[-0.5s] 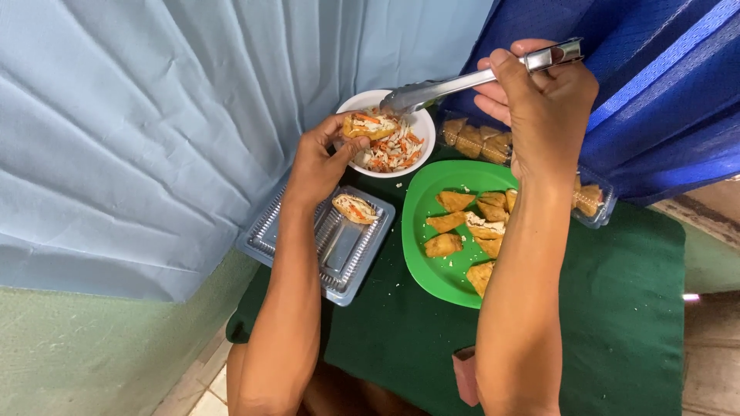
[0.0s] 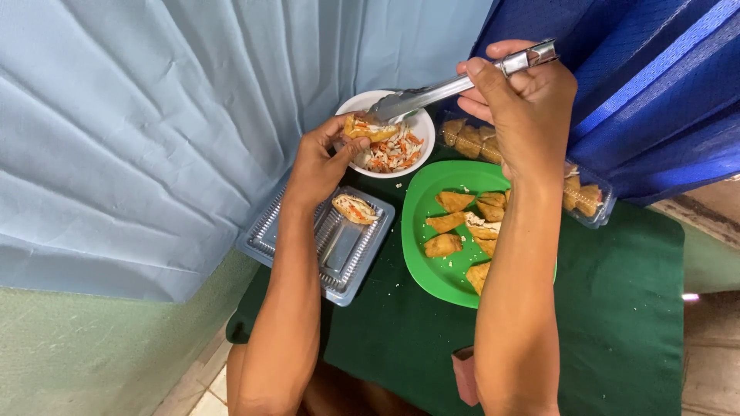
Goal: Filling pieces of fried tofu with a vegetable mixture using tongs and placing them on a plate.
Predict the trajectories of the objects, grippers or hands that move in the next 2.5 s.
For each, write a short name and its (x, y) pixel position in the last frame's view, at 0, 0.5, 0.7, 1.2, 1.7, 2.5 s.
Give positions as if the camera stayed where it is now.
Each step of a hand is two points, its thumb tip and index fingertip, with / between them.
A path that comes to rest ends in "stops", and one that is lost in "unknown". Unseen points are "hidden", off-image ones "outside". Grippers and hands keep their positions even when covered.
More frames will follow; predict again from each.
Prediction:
right hand: (476, 65)/(490, 51) (465, 68)/(480, 55) (472, 64)/(487, 53) (476, 66)/(481, 62) (482, 67)/(483, 66) (480, 63)/(484, 60)

